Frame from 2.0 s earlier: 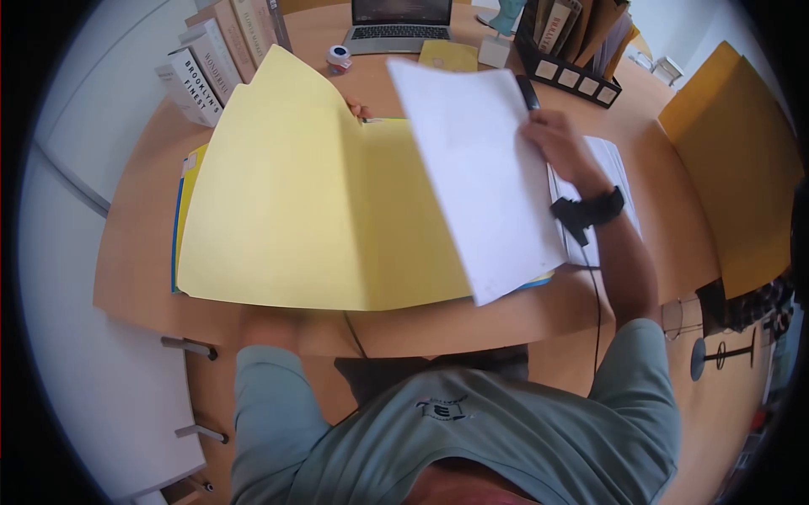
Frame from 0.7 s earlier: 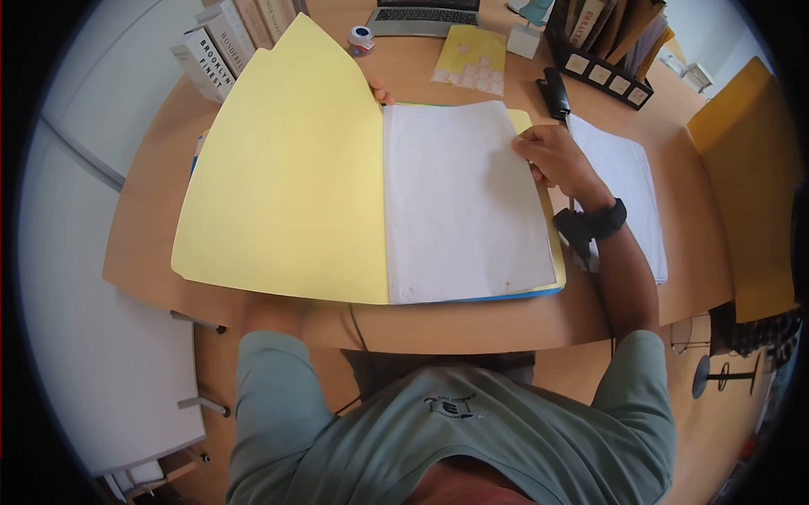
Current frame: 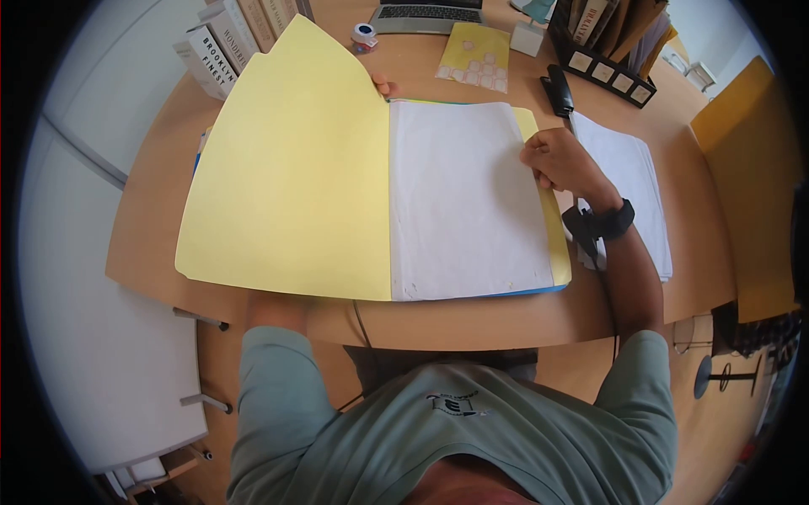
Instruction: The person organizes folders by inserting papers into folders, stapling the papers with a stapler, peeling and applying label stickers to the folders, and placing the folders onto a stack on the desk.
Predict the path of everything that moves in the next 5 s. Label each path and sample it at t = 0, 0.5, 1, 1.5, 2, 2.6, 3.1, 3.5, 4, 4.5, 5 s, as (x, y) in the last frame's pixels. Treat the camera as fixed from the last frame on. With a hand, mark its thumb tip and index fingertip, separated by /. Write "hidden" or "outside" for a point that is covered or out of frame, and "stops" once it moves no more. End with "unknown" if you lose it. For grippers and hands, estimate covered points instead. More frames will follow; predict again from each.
yellow folder: (358, 193) (358, 192) (358, 192) (359, 191) (363, 188) (363, 187) (363, 187) (364, 186) (359, 190) (358, 187) (356, 173)
black stapler: (557, 91) (557, 91) (557, 91) (557, 91) (557, 91) (543, 74) (447, 82) (443, 93) (436, 104) (467, 75) (559, 97)
left hand: (378, 91)/(387, 96) (379, 89)/(389, 96) (397, 72)/(403, 81) (397, 73)/(403, 81) (389, 71)/(396, 80) (388, 76)/(395, 84) (388, 70)/(396, 78) (390, 66)/(398, 75) stops
right hand: (526, 155)/(533, 164) (525, 156)/(532, 167) (525, 158)/(529, 163) (527, 157)/(531, 164) (561, 137)/(562, 139) (544, 71)/(548, 66) (457, 92)/(450, 77) (462, 98)/(441, 89) (452, 110)/(438, 100) (473, 78)/(464, 65) (550, 69)/(551, 69)

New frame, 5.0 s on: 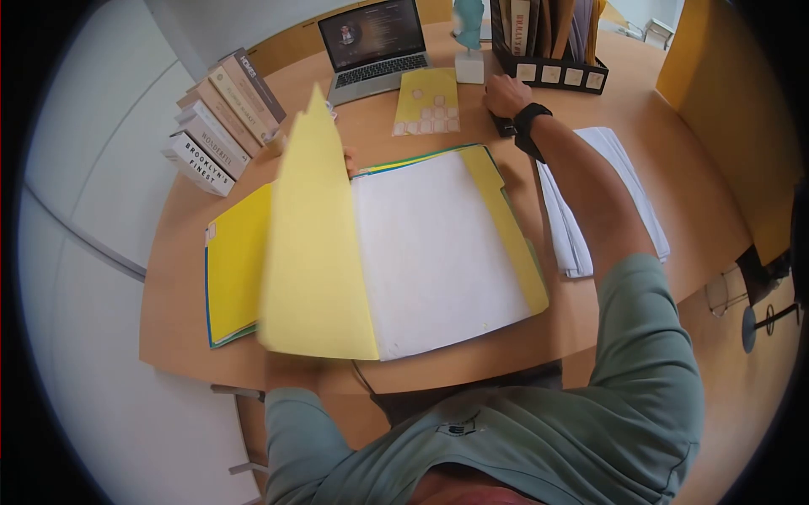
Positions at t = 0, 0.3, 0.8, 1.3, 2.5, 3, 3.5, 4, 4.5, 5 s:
yellow folder: (335, 246) (440, 239) (436, 247) (421, 247) (407, 257) (241, 255) (252, 261) (214, 341) stops
blue folder: (529, 311) (529, 311) (529, 311) (529, 311) (529, 311) (529, 311) (529, 311) (444, 246) (446, 246) (357, 251)
left hand: (344, 147)/(354, 150) (365, 167)/(354, 169) (351, 183)/(342, 178) (331, 172)/(336, 173) (362, 190)/(370, 186) (190, 260)/(197, 264) (214, 227)/(217, 230) (374, 154)/(383, 152) (374, 155)/(384, 153) (316, 169)/(342, 157)
right hand: (492, 95)/(494, 94) (474, 80)/(480, 77) (437, 127)/(437, 123) (437, 128)/(438, 127) (385, 98)/(387, 99) (452, 116)/(450, 125) (489, 141)/(482, 145) (499, 143)/(500, 156) (490, 143)/(492, 146) (409, 179)/(394, 155)

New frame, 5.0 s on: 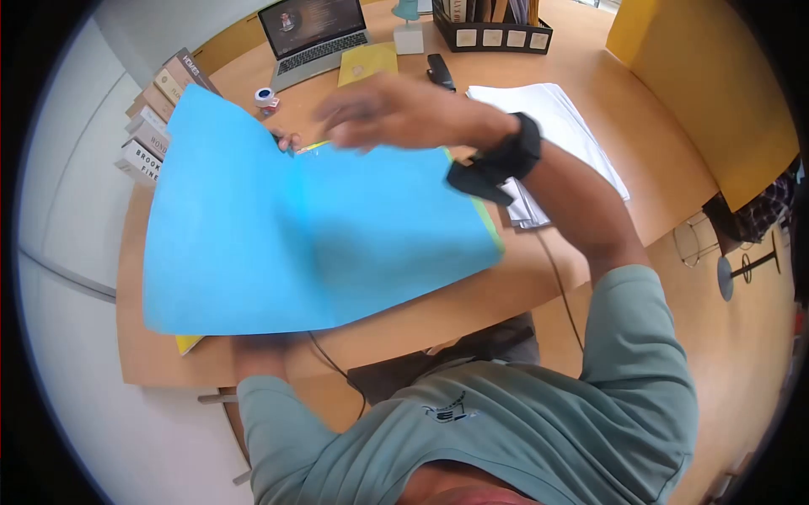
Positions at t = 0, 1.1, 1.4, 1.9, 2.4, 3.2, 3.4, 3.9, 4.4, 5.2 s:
blue folder: (306, 227) (309, 230) (307, 230) (303, 233) (273, 241) (274, 244) (271, 244) (273, 243) (282, 239) (282, 232)
white paper sheets: hidden (547, 149) (547, 137) (517, 85) (382, 207) (377, 214) (376, 215) (377, 215) (383, 219) (383, 219)
black stapler: (440, 72) (440, 72) (440, 72) (440, 72) (440, 72) (440, 72) (440, 72) (440, 72) (440, 72) (366, 97)
right hand: (339, 139)/(326, 120) (575, 124)/(583, 125) (588, 116)/(594, 117) (569, 62)/(565, 68) (422, 151)/(428, 150) (434, 154)/(444, 161) (433, 156)/(444, 164) (434, 158)/(445, 165) (443, 111)/(452, 118) (392, 90)/(369, 81)

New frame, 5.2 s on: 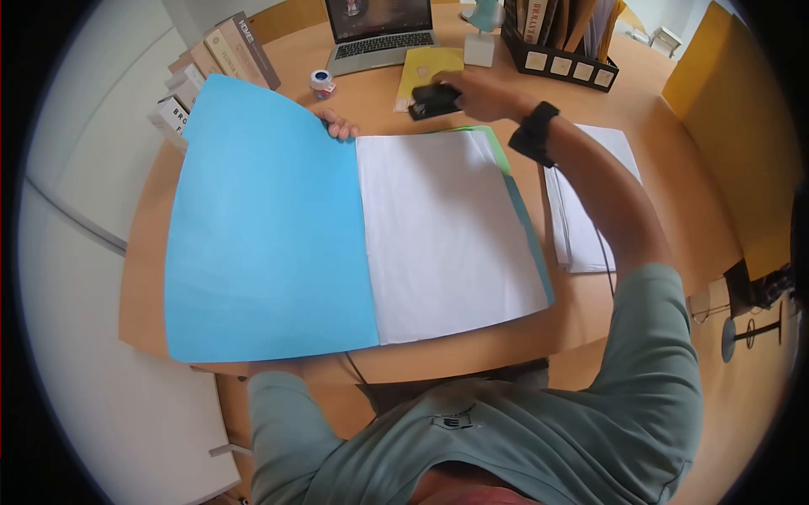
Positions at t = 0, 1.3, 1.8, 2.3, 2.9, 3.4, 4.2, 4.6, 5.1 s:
blue folder: (336, 234) (329, 236) (330, 233) (438, 230) (435, 229) (425, 225) (423, 225) (316, 216) (228, 244)
black stapler: (435, 101) (400, 143) (467, 76) (507, 107) (503, 90) stops
left hand: (306, 124)/(329, 117) (311, 126)/(337, 122) (314, 117)/(338, 118) (356, 142)/(341, 132) (348, 134)/(350, 139) (334, 135)/(339, 132) (373, 145)/(383, 147) (242, 160)/(257, 160) (189, 224)/(175, 220)
right hand: (464, 100)/(441, 85) (419, 140)/(400, 134) (486, 78)/(481, 72) (491, 73)/(492, 74) (458, 103)/(463, 102) (433, 88)/(436, 87) (386, 91)/(385, 91) (448, 74)/(452, 90) (486, 131)/(486, 139)

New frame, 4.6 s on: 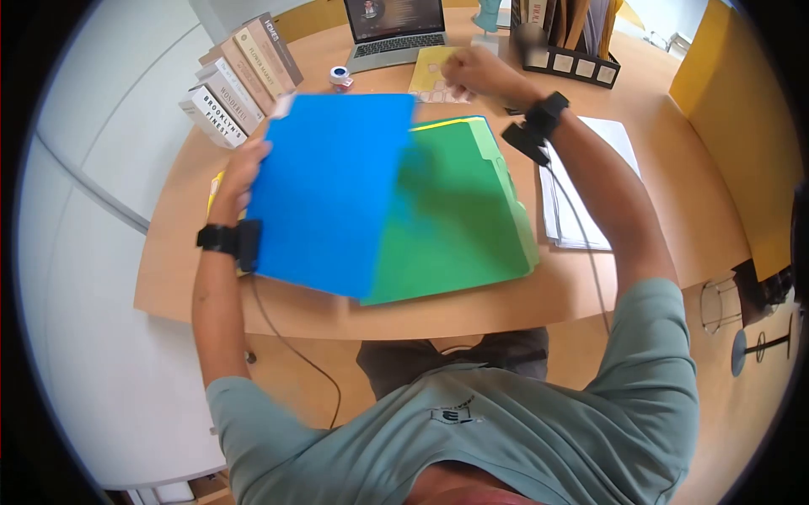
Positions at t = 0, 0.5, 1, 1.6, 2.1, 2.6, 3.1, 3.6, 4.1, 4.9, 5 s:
blue folder: (329, 189) (249, 219) (208, 206) stops
green folder: (451, 212) (451, 212) (443, 207) (435, 188) (364, 207) (362, 208) (355, 206) (333, 206) stops
white paper sheets: hidden hidden hidden hidden (594, 184) (591, 178) (542, 120) (434, 203) stops
left hand: (267, 141)/(280, 142) (215, 199)/(202, 196) (371, 288)/(376, 212) (327, 98)/(346, 96) (329, 115)/(354, 105) (325, 124)/(347, 119) (317, 124)/(339, 119) (315, 122)/(336, 117) (317, 118)/(338, 114) (323, 110)/(343, 109) (324, 109)/(344, 108)
right hand: (445, 70)/(449, 83) (478, 119)/(480, 126) (479, 120)/(480, 128) (419, 65)/(418, 90) (595, 121)/(611, 101) (625, 145)/(638, 146) (565, 67)/(573, 76) (466, 139)/(478, 142) (469, 138)/(477, 140) (495, 86)/(510, 86) (497, 83)/(512, 84)

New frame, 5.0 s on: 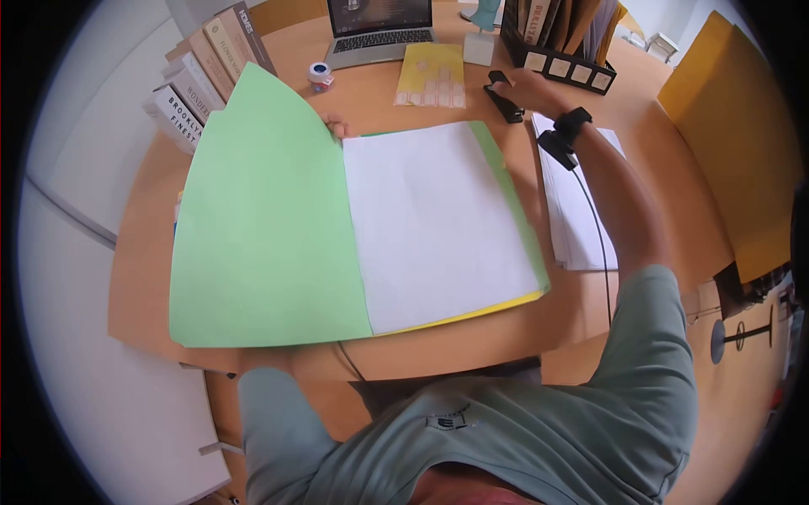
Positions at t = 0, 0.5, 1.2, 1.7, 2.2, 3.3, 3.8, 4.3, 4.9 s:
green folder: (327, 229) (330, 230) (324, 228) (321, 233) (318, 230) (390, 204) (436, 224) (436, 236) (414, 216)
black stapler: (503, 96) (436, 86) (412, 118) (403, 136) (409, 110) (500, 83) stops
left hand: (307, 114)/(331, 113) (311, 109)/(334, 110) (307, 102)/(329, 105) (301, 113)/(322, 117) (305, 111)/(327, 117) (343, 113)/(350, 124) (323, 111)/(352, 126) (309, 107)/(347, 128) (366, 125)/(378, 124)
right hand: (498, 88)/(512, 88) (460, 88)/(441, 74) (434, 116)/(406, 111) (418, 143)/(403, 134) (427, 117)/(416, 108) (461, 101)/(460, 104) (461, 100)/(467, 104) (355, 165)/(357, 131) (370, 93)/(367, 80)

